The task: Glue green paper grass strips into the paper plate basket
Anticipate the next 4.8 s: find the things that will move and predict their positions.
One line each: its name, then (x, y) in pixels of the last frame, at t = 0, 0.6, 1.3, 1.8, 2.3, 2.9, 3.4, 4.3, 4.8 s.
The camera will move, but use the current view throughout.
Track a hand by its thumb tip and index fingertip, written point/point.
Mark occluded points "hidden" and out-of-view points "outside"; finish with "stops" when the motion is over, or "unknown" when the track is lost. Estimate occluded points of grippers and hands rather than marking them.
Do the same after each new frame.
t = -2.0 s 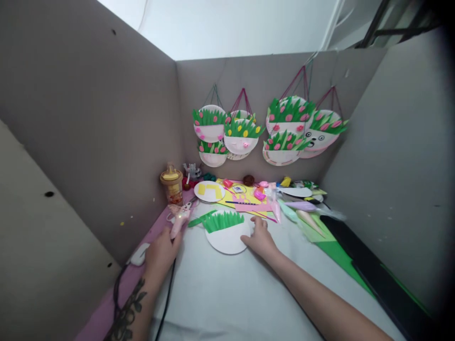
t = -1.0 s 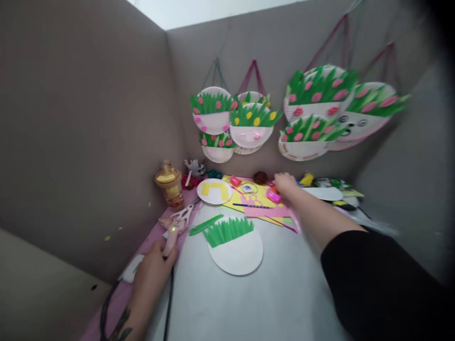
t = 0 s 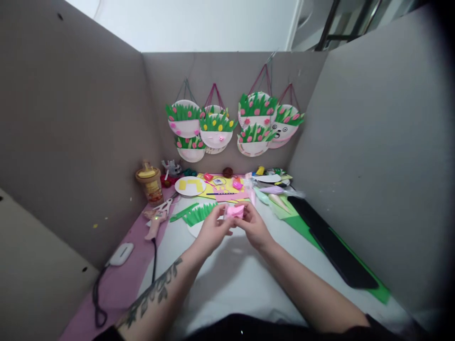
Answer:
small plastic bag of pink clay: (235, 211) (230, 220) (228, 229) (228, 229) (229, 220) (232, 223) (232, 224) (225, 222) (227, 216)
left hand: (235, 221)/(230, 210) (226, 214)/(222, 213) (223, 218)/(224, 226) (224, 220)/(224, 227) (227, 221)/(227, 218) (232, 222)/(231, 233) (228, 224)/(227, 234) (228, 225)/(227, 228) (227, 215)/(229, 214)
right hand: (234, 220)/(236, 209) (228, 223)/(228, 221) (230, 228)/(231, 234) (231, 230)/(230, 235) (236, 223)/(236, 228) (234, 226)/(236, 232) (238, 221)/(239, 227) (238, 220)/(239, 221) (241, 218)/(240, 223)

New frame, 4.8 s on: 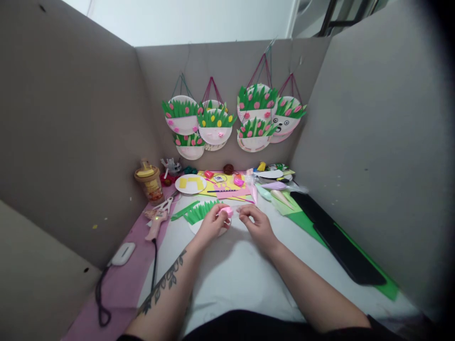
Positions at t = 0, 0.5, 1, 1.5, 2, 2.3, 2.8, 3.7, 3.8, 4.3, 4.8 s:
small plastic bag of pink clay: (227, 212) (232, 214) (231, 216) (232, 215) (230, 218) (212, 208) (216, 209) (226, 214) (226, 213) (226, 216) (231, 220)
thin purple sculpting tool: (245, 200) (245, 200) (245, 200) (245, 200) (245, 200) (239, 199) (248, 194) (248, 206) (248, 205) (246, 208) (245, 212)
left hand: (227, 211)/(230, 210) (229, 213)/(231, 210) (232, 220)/(232, 210) (230, 214)/(229, 209) (228, 215)/(227, 213) (210, 205)/(212, 204) (222, 209)/(219, 204) (229, 214)/(231, 208) (229, 215)/(231, 208) (231, 217)/(231, 210) (235, 222)/(237, 214)
right hand: (241, 214)/(241, 219) (241, 215)/(241, 216) (242, 214)/(239, 214) (236, 219)/(234, 211) (237, 219)/(235, 213) (243, 199)/(242, 197) (249, 190)/(249, 193) (249, 203)/(250, 204) (248, 204)/(248, 204) (243, 209)/(246, 208) (241, 214)/(244, 213)

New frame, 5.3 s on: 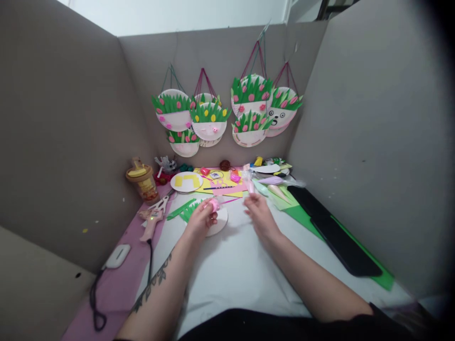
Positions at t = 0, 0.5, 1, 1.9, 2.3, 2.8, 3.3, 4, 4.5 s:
small plastic bag of pink clay: (214, 204) (222, 211) (222, 212) (223, 213) (226, 216) (222, 216) (223, 218) (219, 213) (222, 215)
thin purple sculpting tool: (240, 198) (237, 214) (236, 214) (238, 215) stops
left hand: (216, 204)/(217, 203) (220, 206)/(220, 212) (217, 205)/(219, 214) (219, 210)/(223, 209) (223, 211)/(225, 217) (220, 208)/(220, 217) (222, 207)/(220, 219) (216, 206)/(216, 215) (218, 207)/(218, 217)
right hand: (243, 201)/(246, 197) (233, 214)/(230, 217) (231, 214)/(233, 218) (231, 216)/(233, 219) (236, 211)/(235, 216) (237, 214)/(232, 216) (238, 213)/(233, 215) stops

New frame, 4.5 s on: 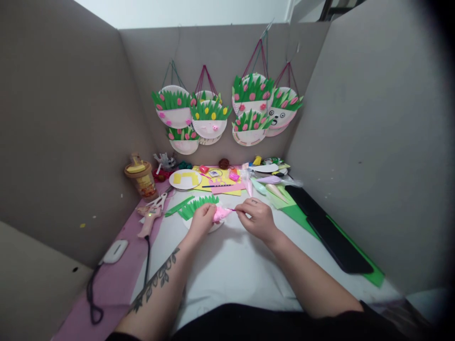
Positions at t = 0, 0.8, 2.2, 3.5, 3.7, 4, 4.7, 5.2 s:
small plastic bag of pink clay: (220, 213) (225, 221) (228, 216) (216, 203) (218, 203) (220, 206) (225, 208) (226, 211)
thin purple sculpting tool: (238, 210) (240, 217) hidden (241, 198) (241, 199) (237, 201) (242, 203) (238, 207)
left hand: (217, 205)/(216, 215) (221, 210)/(221, 218) (224, 214)/(228, 205) (217, 205)/(215, 199) (217, 205)/(215, 200) (219, 207)/(218, 202) (222, 209)/(220, 204) (221, 210)/(223, 207)
right hand: (239, 210)/(234, 213) (233, 221)/(232, 224) (235, 225)/(235, 222) (241, 204)/(243, 204) (242, 200)/(243, 202) (239, 205)/(238, 207) (232, 210)/(230, 202) (228, 214)/(227, 209)

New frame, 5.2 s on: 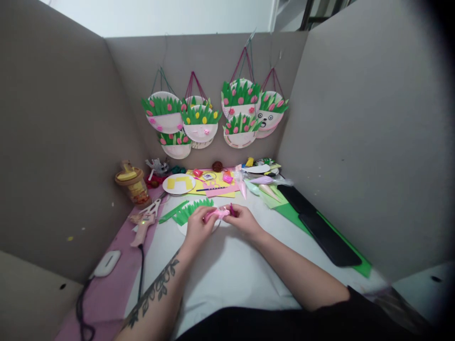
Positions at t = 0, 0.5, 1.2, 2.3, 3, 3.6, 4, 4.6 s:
left hand: (215, 214)/(217, 211) (213, 215)/(215, 210) (210, 216)/(211, 213) (217, 213)/(216, 209) (224, 218)/(224, 213) (221, 218)/(221, 211) (221, 219)/(222, 213) (221, 220)/(224, 217)
right hand: (222, 217)/(221, 212) (219, 217)/(221, 215) (222, 212)/(225, 213) (224, 211)/(228, 212) (228, 210)/(231, 214) (230, 211)/(226, 206) (228, 214)/(225, 209) (224, 217)/(221, 211)

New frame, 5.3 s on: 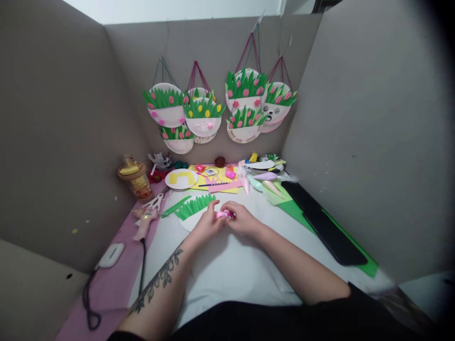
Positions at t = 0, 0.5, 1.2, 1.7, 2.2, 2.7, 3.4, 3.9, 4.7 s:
small plastic bag of pink clay: (222, 215) (220, 218) (213, 209) (213, 210) (213, 210) (218, 209) stops
thin purple sculpting tool: (232, 215) (234, 212) (240, 203) (242, 200) (241, 208) (245, 209) (245, 209) (245, 209) hidden
left hand: (226, 217)/(221, 202) (224, 214)/(220, 204) (215, 206)/(209, 199) (216, 207)/(210, 200) (216, 207)/(212, 200) (221, 209)/(216, 200) (219, 210)/(218, 203) (223, 213)/(223, 204) (221, 208)/(221, 204)
right hand: (226, 218)/(220, 215) (228, 216)/(228, 217) (234, 209)/(233, 204) (239, 204)/(235, 201) (242, 209)/(238, 211) (227, 212)/(226, 209) (228, 206)/(232, 211) stops

